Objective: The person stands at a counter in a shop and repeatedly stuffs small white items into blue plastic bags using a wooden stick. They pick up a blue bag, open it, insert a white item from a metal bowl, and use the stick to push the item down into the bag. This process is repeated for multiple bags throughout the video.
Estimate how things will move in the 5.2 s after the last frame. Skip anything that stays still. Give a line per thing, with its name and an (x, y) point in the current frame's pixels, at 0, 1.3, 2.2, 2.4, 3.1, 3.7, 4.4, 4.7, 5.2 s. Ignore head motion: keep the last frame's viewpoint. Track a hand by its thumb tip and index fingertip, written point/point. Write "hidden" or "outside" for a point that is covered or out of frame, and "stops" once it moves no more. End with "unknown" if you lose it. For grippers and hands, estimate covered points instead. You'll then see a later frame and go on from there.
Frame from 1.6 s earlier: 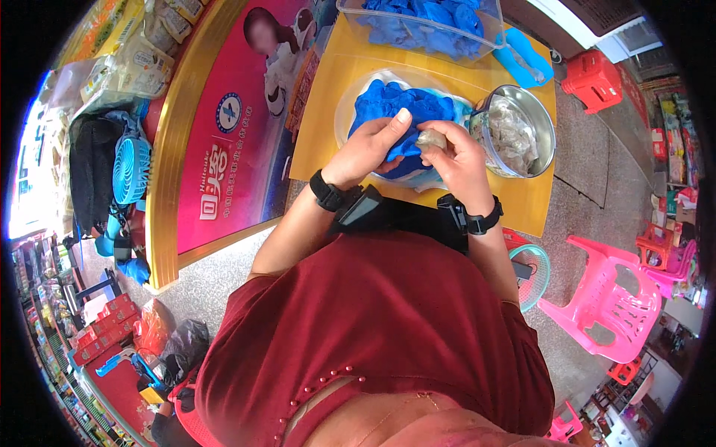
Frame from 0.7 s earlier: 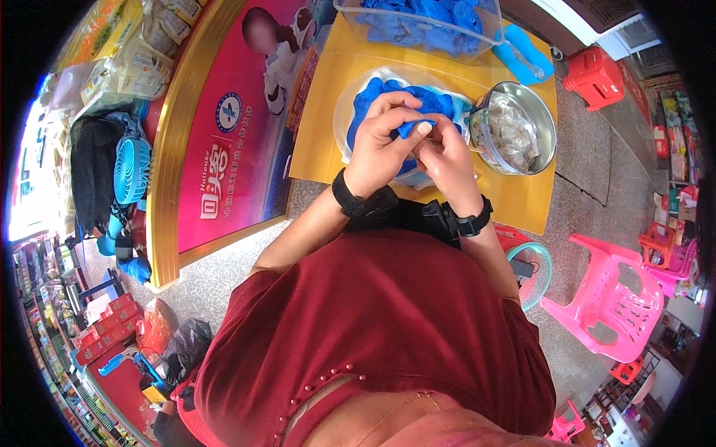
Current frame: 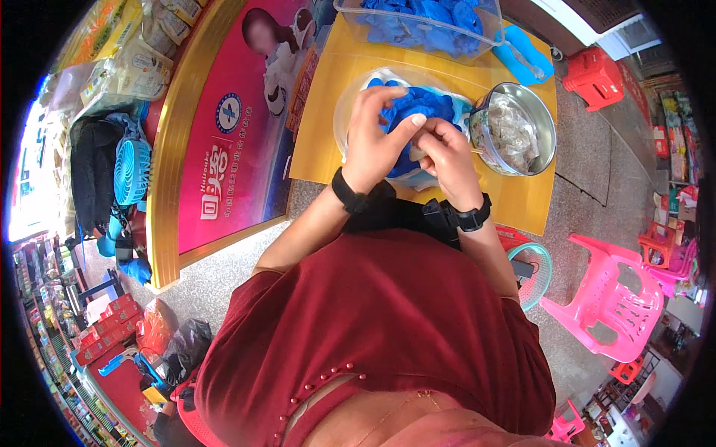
small whitish filling packet: (418, 148) (423, 130) (417, 144) (419, 140) (425, 141) (430, 129) (417, 144) (415, 144) (409, 149)
small blue pouch: (403, 124) (408, 141) (403, 121) (402, 119) (410, 149) (412, 145) (398, 133) (397, 128) (394, 125)
left hand: (413, 112)/(407, 103) (408, 125)/(406, 119) (423, 119)/(424, 117) (419, 116)/(423, 118) (413, 130)/(410, 126) (413, 127)/(413, 123) (415, 114)/(414, 119) stops
right hand: (418, 132)/(415, 133) (427, 128)/(423, 118) (418, 137)/(416, 130) (416, 136)/(419, 125) (427, 127)/(428, 129) (425, 133)/(430, 122) (426, 142)/(421, 132) (418, 136)/(415, 132) (412, 140)/(415, 137)

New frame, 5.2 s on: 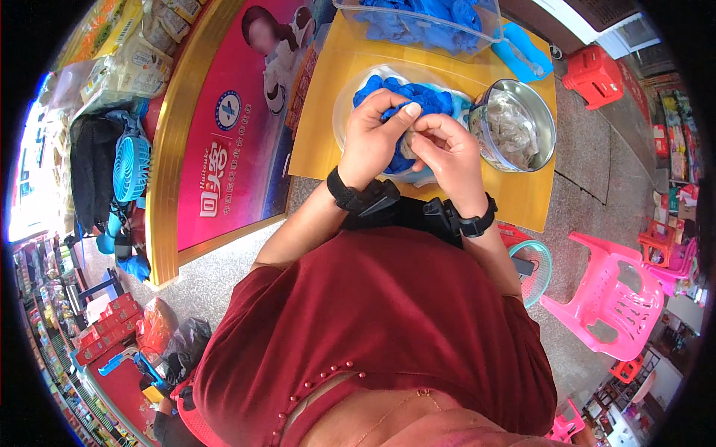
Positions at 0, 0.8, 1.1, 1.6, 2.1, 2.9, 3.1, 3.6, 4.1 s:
small whitish filling packet: (408, 144) (415, 132) (408, 136) (419, 113) (434, 127) (420, 132) (425, 127) (422, 117) (431, 117)
small blue pouch: (394, 121) (405, 116) (408, 117) (404, 118) (412, 129) (404, 126) (407, 112) (407, 110) (414, 116)
left hand: (413, 111)/(412, 114) (412, 123)/(409, 95) (403, 110)/(412, 96) (401, 112)/(405, 100) (426, 143)/(429, 123) (408, 113)/(404, 104) (417, 103)/(415, 90) (408, 92)/(413, 88) (421, 103)/(423, 99)
right hand: (411, 135)/(414, 133) (429, 124)/(427, 123) (417, 145)/(416, 122) (423, 133)/(426, 114) (439, 145)/(442, 123) (425, 142)/(426, 127) (424, 128)/(426, 118) (426, 122)/(427, 113) (433, 115)/(437, 108)

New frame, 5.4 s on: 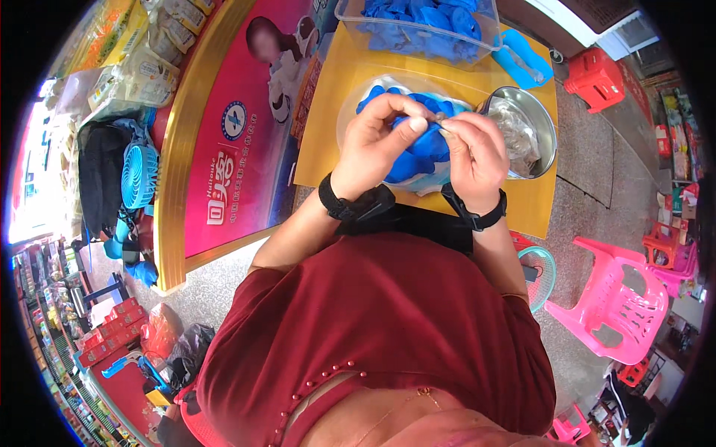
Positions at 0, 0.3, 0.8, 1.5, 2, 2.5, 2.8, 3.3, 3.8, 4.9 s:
small whitish filling packet: (440, 118) (438, 126) (438, 123) (437, 120) (435, 124) (437, 125) (436, 128) (424, 127) (418, 135) hidden
small blue pouch: (425, 134) (427, 140) (429, 132) (427, 133) (430, 139) (427, 137) (426, 138) (411, 126) (406, 129) (420, 132)
left hand: (420, 124)/(420, 112) (424, 130)/(419, 118) (413, 116)/(418, 110) (421, 128)/(416, 108) (421, 126)/(416, 112) (418, 120)/(421, 107) (416, 123)/(419, 109) (412, 104)/(418, 105) (406, 104)/(418, 108) (415, 112)/(425, 111)
right hand: (444, 132)/(447, 125) (444, 133)/(450, 119) (452, 133)/(452, 118) (438, 125)/(437, 121) (442, 127)/(443, 123) (432, 129)/(442, 127) (432, 132)/(443, 127) (422, 138)/(427, 127) (412, 156)/(417, 129) (416, 155)/(422, 128)

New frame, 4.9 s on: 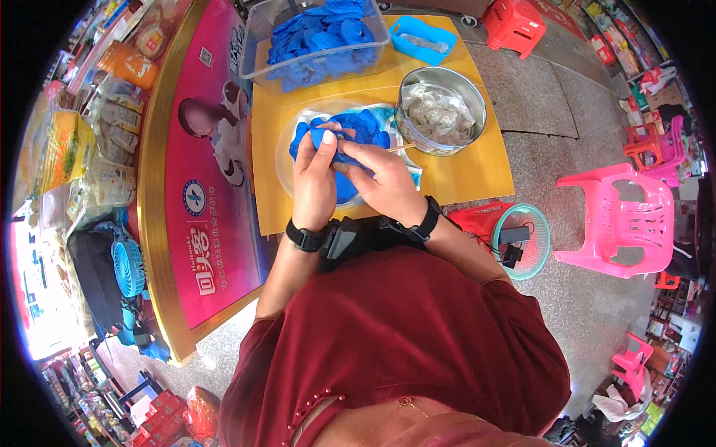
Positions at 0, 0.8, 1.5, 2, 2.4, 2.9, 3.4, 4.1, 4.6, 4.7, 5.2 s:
small blue pouch: (339, 149) (362, 158) (352, 155) (345, 160) (348, 151) (345, 146) (319, 141) hidden hidden hidden hidden
small blue pouch: hidden hidden hidden hidden hidden hidden hidden hidden (338, 163) (324, 158) (331, 146)
left hand: (326, 134)/(336, 129) (355, 168)/(355, 155) (339, 151)/(340, 143) (326, 150)/(328, 149) (340, 147)/(341, 142) (342, 154)/(339, 138) (324, 153)/(311, 129) (261, 160)/(266, 157) (266, 160)/(275, 157) (282, 162)/(279, 151) (313, 148)/(288, 129)
right hand: (345, 170)/(339, 145) (371, 144)/(362, 141) (368, 152)/(364, 140) (345, 180)/(344, 156) (351, 165)/(355, 145) (361, 156)/(361, 148) (331, 152)/(334, 141) (344, 131)/(353, 125) (341, 171)/(341, 163) (332, 161)/(341, 153) (341, 142)/(351, 146)

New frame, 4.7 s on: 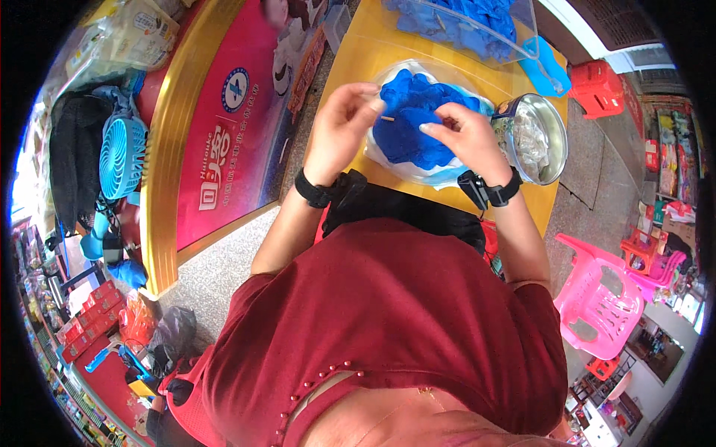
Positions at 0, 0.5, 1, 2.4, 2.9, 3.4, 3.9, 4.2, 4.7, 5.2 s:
small blue pouch: (416, 121) (442, 118) (443, 137) (423, 112) (434, 120) (421, 114) (434, 128) (422, 115) (438, 118) (442, 121)
left hand: (384, 104)/(381, 88) (422, 108)/(410, 74) (441, 123)/(430, 92) (419, 105)/(425, 80) (428, 109)/(423, 77) (420, 98)/(416, 81) (435, 131)/(439, 102) (413, 106)/(415, 87) (430, 114)/(429, 97) (434, 119)/(432, 103)
right hand: (426, 129)/(435, 126) (456, 122)/(458, 129) (460, 121)/(449, 127) (430, 114)/(428, 112) (444, 112)/(439, 114) (437, 116)/(438, 109) (449, 117)/(442, 117) (436, 127)/(430, 126) (455, 111)/(442, 117) (461, 112)/(449, 116)

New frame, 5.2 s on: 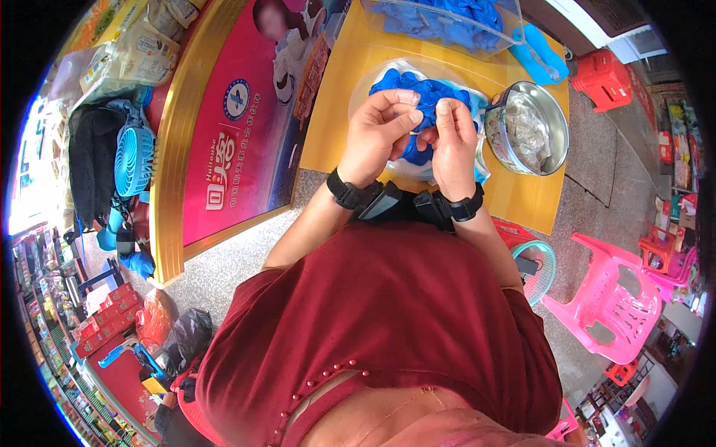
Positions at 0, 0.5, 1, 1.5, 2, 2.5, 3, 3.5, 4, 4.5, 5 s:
small blue pouch: (426, 114) (434, 112) (414, 107) (358, 92) (353, 88) (394, 103) (390, 101) (385, 99) (405, 113) (422, 117) (426, 121)
thin wooden stick: (473, 135) (473, 135) (473, 135) (404, 118) (401, 114) (422, 121) (421, 129) (421, 126) (429, 141) (436, 145) (437, 148)
left hand: (416, 112)/(415, 97) (422, 113)/(418, 93) (405, 98)/(403, 88) (342, 79)/(356, 81) (335, 75)/(352, 76) (386, 98)/(392, 106) (387, 95)/(391, 107) (385, 95)/(390, 105) (397, 96)/(407, 104) (415, 97)/(421, 97) (420, 102)/(426, 102)
right hand: (444, 103)/(434, 109) (465, 107)/(452, 104) (414, 126)/(428, 128) (428, 137)/(433, 132) (431, 138)/(433, 134) (428, 130)/(422, 132) (431, 140)/(426, 143) (434, 139)/(424, 150) (438, 158)/(427, 162) stops

